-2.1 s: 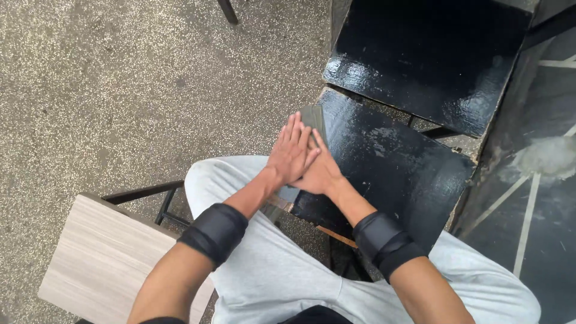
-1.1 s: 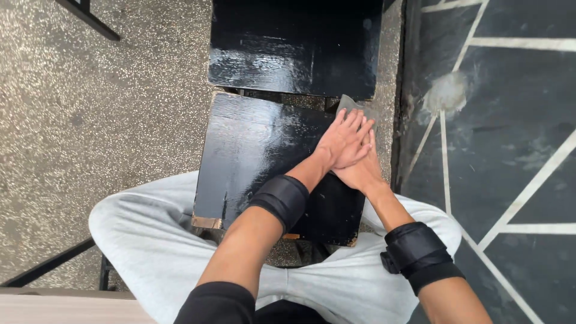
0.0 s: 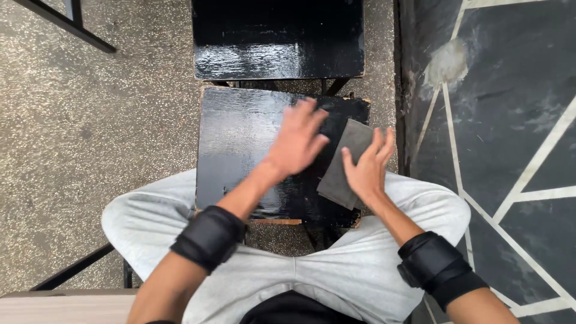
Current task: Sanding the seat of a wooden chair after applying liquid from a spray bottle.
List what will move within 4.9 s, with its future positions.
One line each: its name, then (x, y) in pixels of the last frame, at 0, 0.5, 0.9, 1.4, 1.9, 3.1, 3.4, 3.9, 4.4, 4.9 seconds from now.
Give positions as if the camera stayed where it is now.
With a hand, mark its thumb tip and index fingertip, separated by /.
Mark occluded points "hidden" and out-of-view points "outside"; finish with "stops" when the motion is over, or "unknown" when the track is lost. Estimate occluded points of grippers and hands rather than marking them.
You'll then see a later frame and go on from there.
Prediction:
folded grey sandpaper: (347, 164) (358, 165) (354, 163) (349, 155) (288, 135) (254, 157) (226, 127) (264, 175) (298, 127) (318, 165)
left hand: (323, 139)/(319, 110) (211, 111)/(211, 121) (205, 113)/(210, 128) (207, 107)/(202, 109) (205, 106)/(208, 114) (193, 109)/(211, 117) (198, 104)/(212, 115) (194, 105)/(209, 113) (200, 105)/(210, 110) (212, 112)/(199, 115)
right hand: (344, 153)/(376, 129) (367, 128)/(383, 134) (363, 127)/(380, 130) (336, 149)/(360, 123) (263, 143)/(275, 107) (241, 169)/(238, 134) (213, 144)/(207, 109) (259, 194)/(247, 163) (274, 137)/(284, 101) (305, 181)/(303, 149)

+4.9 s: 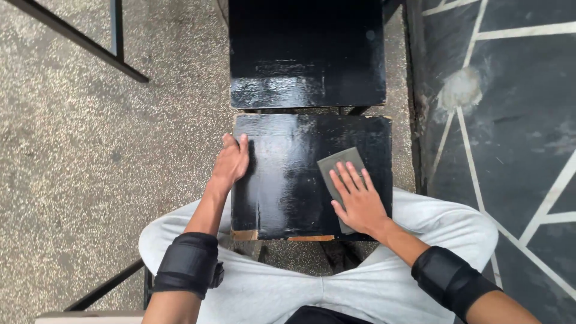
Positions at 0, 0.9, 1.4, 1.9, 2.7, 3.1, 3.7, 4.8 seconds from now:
folded grey sandpaper: (347, 187) (367, 185) (362, 178) (371, 132) (327, 198) (257, 193) (237, 136) (354, 166)
left hand: (243, 136)/(228, 138) (252, 133)/(227, 125) (386, 202)/(381, 163) (395, 149)/(395, 116) (341, 225)/(335, 184) (271, 211)/(266, 179) (262, 136)/(249, 111) (377, 192)/(377, 160)
right hand: (333, 203)/(332, 171) (339, 199)/(353, 164) (339, 199)/(349, 160) (348, 146)/(359, 110) (301, 187)/(300, 162) (240, 198)/(235, 166) (226, 162)/(215, 126) (330, 182)/(345, 151)

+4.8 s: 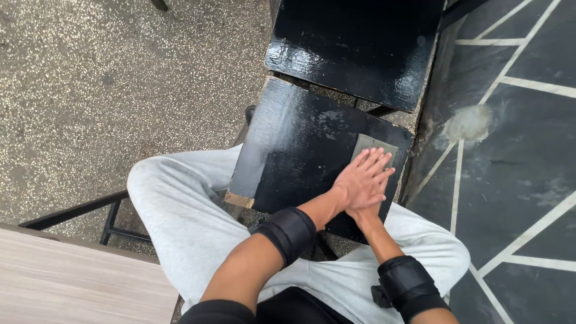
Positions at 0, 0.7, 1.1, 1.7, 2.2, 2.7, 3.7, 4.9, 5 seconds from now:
folded grey sandpaper: (369, 168) (381, 133) (381, 135) (375, 189) (372, 193) (381, 206) (375, 193) (373, 195) (368, 196)
left hand: (384, 198)/(392, 168) (401, 150)/(407, 122) (400, 155)/(405, 126) (379, 172)/(380, 141) (366, 164)/(364, 152) (373, 192)/(381, 187) (388, 213)/(402, 193) (388, 220)/(391, 203) (381, 221)/(381, 204)
right hand: (342, 178)/(366, 151) (353, 144)/(375, 114) (353, 147)/(377, 114) (369, 186)/(383, 159) (387, 168)/(390, 158) (401, 204)/(402, 190) (350, 178)/(372, 154) (368, 180)/(386, 156) (366, 182)/(384, 158)

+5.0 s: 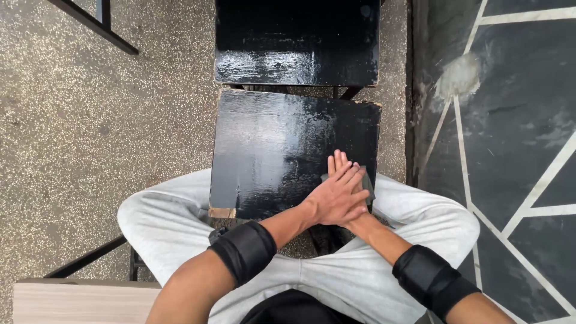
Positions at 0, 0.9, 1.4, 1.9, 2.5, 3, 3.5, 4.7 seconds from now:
folded grey sandpaper: (349, 187) (338, 131) (329, 155) (311, 169) (306, 108) (291, 158) (271, 170) (250, 176)
left hand: (364, 211)/(364, 193) (346, 126)/(358, 117) (336, 168)/(342, 152) (316, 176)/(325, 160) (315, 105)/(324, 93) (294, 167)/(300, 146) (269, 170)/(277, 156) (253, 185)/(255, 167)
right hand: (347, 174)/(358, 146) (314, 131)/(320, 101) (302, 144)/(304, 114) (285, 160)/(281, 132) (272, 94)/(277, 56) (272, 127)/(265, 104) (255, 126)/(247, 103) (223, 173)/(216, 142)

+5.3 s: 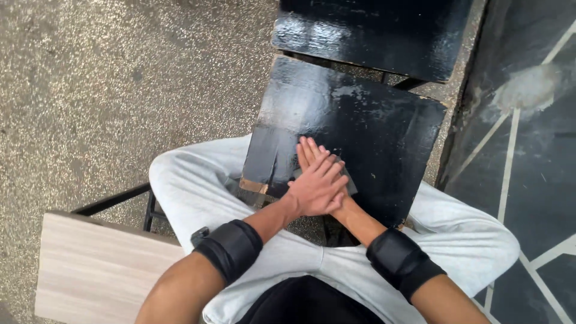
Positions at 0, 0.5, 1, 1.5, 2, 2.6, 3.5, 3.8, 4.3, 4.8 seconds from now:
folded grey sandpaper: (328, 180) (382, 136) (398, 112) (392, 185) (318, 188) (253, 142) (298, 89) (363, 127) (382, 182) (406, 133)
left hand: (341, 195)/(341, 176) (398, 147)/(401, 130) (415, 125)/(417, 108) (407, 207)/(412, 186) (325, 204)/(327, 187) (257, 147)/(257, 129) (310, 93)/(309, 75) (377, 144)/(382, 125) (393, 202)/(401, 186) (421, 145)/(426, 134)
right hand: (290, 179)/(302, 143) (343, 128)/(364, 89) (358, 104)/(390, 64) (355, 178)/(381, 142) (285, 183)/(297, 145) (234, 132)/(218, 104) (256, 94)/(270, 41) (316, 126)/(345, 82) (342, 170)/(375, 137) (365, 116)/(405, 81)

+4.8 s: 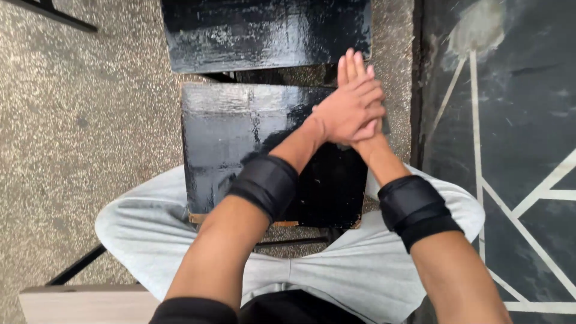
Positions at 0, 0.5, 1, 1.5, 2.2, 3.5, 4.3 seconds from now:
folded grey sandpaper: (358, 119) (347, 134) (255, 185) (218, 138) (268, 140) (290, 154) (282, 173)
left hand: (374, 130)/(378, 116) (366, 156)/(371, 130) (265, 201)/(261, 182) (228, 143)/(224, 126) (283, 152)/(283, 134) (307, 175)/(311, 154) (159, 215)/(156, 194)
right hand: (315, 108)/(346, 61) (304, 137)/(332, 81) (227, 190)/(220, 150) (185, 148)/(177, 95) (235, 142)/(240, 92) (268, 147)/(272, 102) (257, 187)/(260, 147)

